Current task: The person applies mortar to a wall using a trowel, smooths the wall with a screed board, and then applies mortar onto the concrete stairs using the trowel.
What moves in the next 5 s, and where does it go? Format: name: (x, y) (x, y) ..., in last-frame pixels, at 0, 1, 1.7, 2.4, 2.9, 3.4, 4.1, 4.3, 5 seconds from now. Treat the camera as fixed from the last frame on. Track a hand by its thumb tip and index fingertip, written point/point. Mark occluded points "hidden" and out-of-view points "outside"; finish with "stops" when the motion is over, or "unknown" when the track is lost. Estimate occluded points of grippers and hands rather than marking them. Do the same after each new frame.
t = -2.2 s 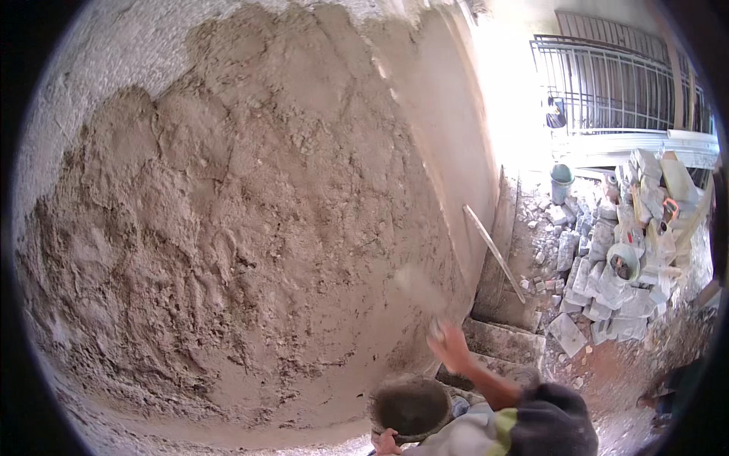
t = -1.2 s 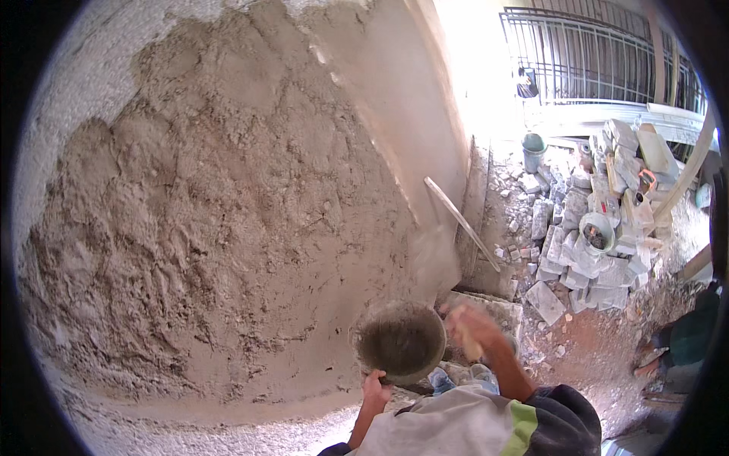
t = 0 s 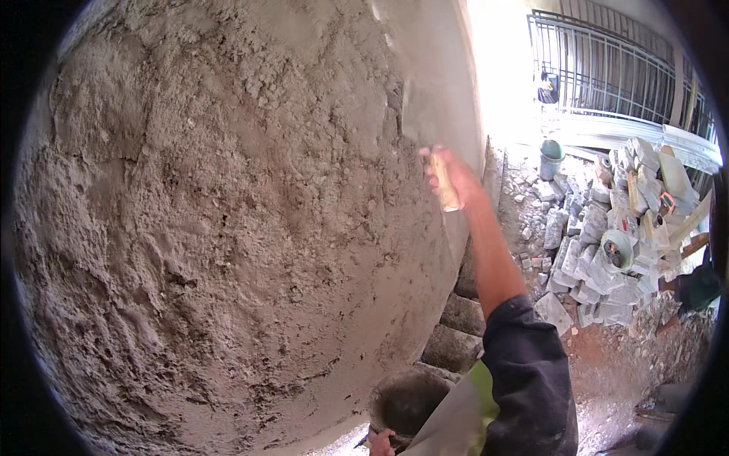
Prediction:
wooden-handled steel trowel: (426, 135) (444, 373) (477, 397) (596, 260) (439, 248) (425, 163) (617, 145) (566, 205) (461, 390)
mortar-coated bucket: (410, 404) (447, 377) (474, 371) (435, 383) (408, 403) (406, 401) (424, 405) (427, 407) (462, 385)
left hand: (394, 431)/(391, 425) (432, 412)/(424, 403) (459, 415)/(436, 392) (413, 414)/(398, 401) (396, 432)/(389, 422) (393, 428)/(383, 417) (404, 430)/(392, 421) (411, 432)/(400, 425) (444, 411)/(434, 401)
right hand: (441, 153)/(429, 158) (469, 393)/(469, 389) (489, 408)/(488, 402) (581, 302)/(575, 301) (439, 280)/(443, 276) (409, 178)/(410, 180) (578, 198)/(576, 185) (544, 212)/(555, 205) (477, 397)/(479, 394)

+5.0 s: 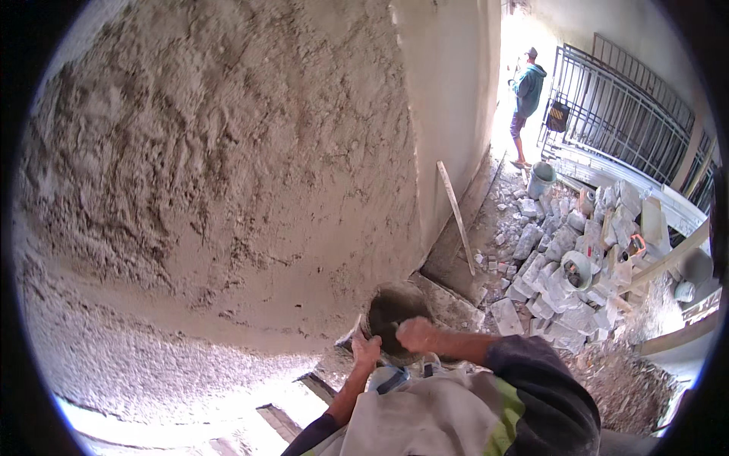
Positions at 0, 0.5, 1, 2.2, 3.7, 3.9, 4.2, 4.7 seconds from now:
wooden-handled steel trowel: (394, 324) (430, 303) (405, 302) (397, 289) (425, 249) (536, 209) (427, 137) (418, 155)
mortar-coated bucket: (396, 319) (406, 306) (409, 288) (390, 309) (383, 286) (376, 315) (362, 334) (364, 333)
left hand: (375, 338)/(370, 329) (389, 334)/(375, 310) (377, 314)/(374, 296) (366, 326)/(363, 314) (359, 310)/(356, 300) (347, 334)/(346, 323) (338, 348)/(333, 335) (342, 348)/(338, 337)
right hand: (407, 334)/(409, 333) (436, 315)/(439, 313) (414, 322)/(404, 323) (403, 313)/(405, 309) (439, 281)/(426, 276) (500, 223)/(506, 220) (428, 155)/(432, 156) (419, 156)/(415, 163)

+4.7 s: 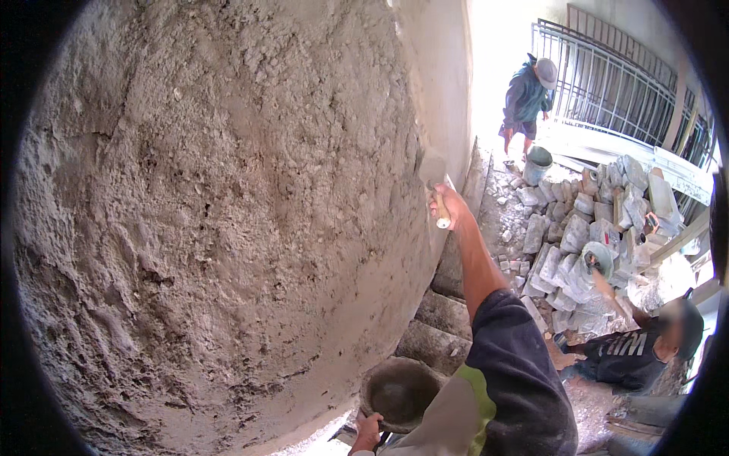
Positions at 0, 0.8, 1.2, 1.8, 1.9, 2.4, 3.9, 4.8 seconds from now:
wooden-handled steel trowel: (434, 182) hidden hidden (493, 362) (506, 340) (526, 394) hidden (481, 373)
mortar-coated bucket: (401, 394) (407, 393) (428, 394) (394, 429) (388, 429) (416, 396) (509, 386) (527, 339)
left hand: (381, 416)/(372, 404) (389, 412)/(378, 407) (412, 418)/(408, 414) outside/(395, 455) outside (393, 416)/(388, 409) (489, 391)/(480, 378) (480, 410)/(469, 409)

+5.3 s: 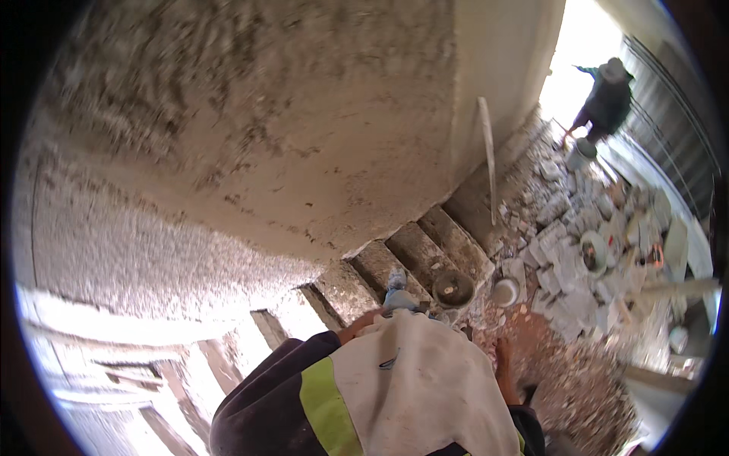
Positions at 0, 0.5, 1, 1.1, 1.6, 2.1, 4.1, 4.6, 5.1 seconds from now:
long screed board: (490, 160) (490, 160) (490, 160) (490, 160) (490, 160) (490, 160) (407, 140) (314, 108) (322, 111)
left hand: (377, 309)/(378, 312) (397, 308)/(397, 310) (414, 274)/(413, 278) (414, 265)/(413, 269) (399, 213)/(395, 219) (391, 258)/(390, 260) (384, 170)/(372, 189) (305, 131)/(284, 158) (287, 124)/(271, 151)
right hand: (497, 338)/(494, 337) (494, 328)/(491, 327) (493, 365)/(494, 364) (488, 355)/(489, 354) (502, 252)/(507, 251) (505, 161)/(508, 160) (510, 40)/(516, 36) (456, 56)/(464, 44) (457, 64)/(464, 52)

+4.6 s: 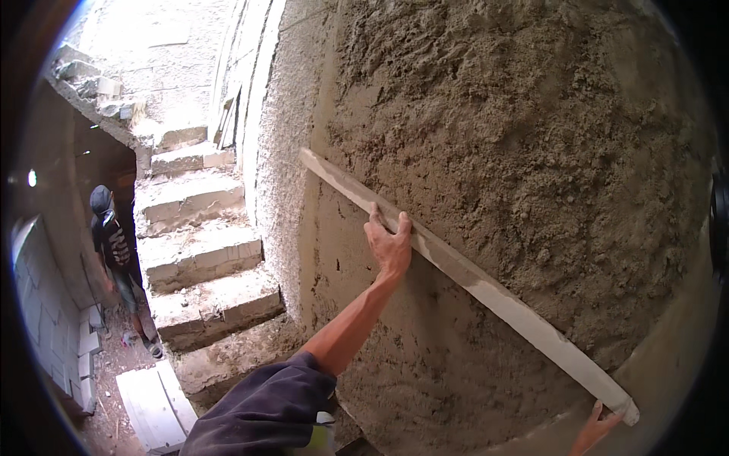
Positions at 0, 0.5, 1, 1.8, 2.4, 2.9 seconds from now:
long screed board: (478, 283) (477, 291) (458, 334) (465, 332) (468, 321) (487, 297)
left hand: (404, 216)/(372, 206) (410, 197)/(378, 192) (400, 228)/(372, 213) (381, 194)/(365, 190) (377, 195)/(368, 190) (381, 168)/(377, 166)
right hand: (606, 401)/(628, 399) (593, 408)/(616, 402) (566, 418)/(588, 417) (552, 409)/(576, 406) (573, 404)/(597, 400) (591, 387)/(616, 382)

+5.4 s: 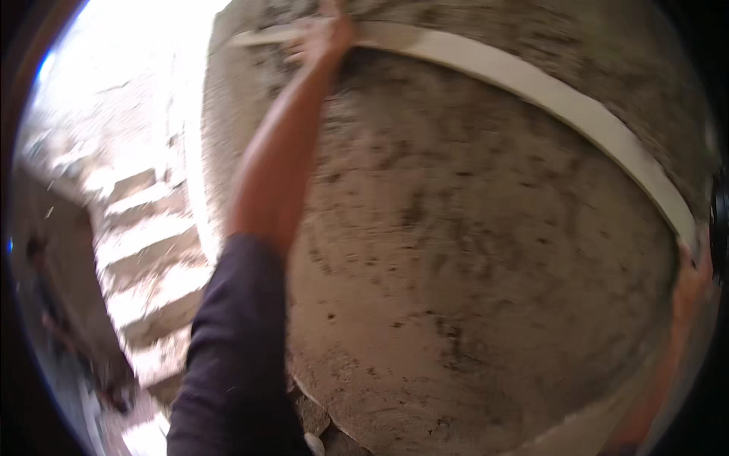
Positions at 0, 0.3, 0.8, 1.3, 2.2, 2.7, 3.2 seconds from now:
long screed board: (513, 74) (548, 175) (556, 220) (539, 159) (388, 100) (362, 50) (415, 15)
left hand: (329, 1)/(296, 22) (340, 33)/(304, 51) (331, 42)/(295, 56) (347, 67)/(331, 41) (317, 95)/(312, 67) (300, 57)/(296, 35) (295, 28)/(298, 9)
right hand: (686, 246)/(701, 232) (660, 309)/(683, 294) (648, 322)/(672, 303) (670, 298)/(689, 281) unknown

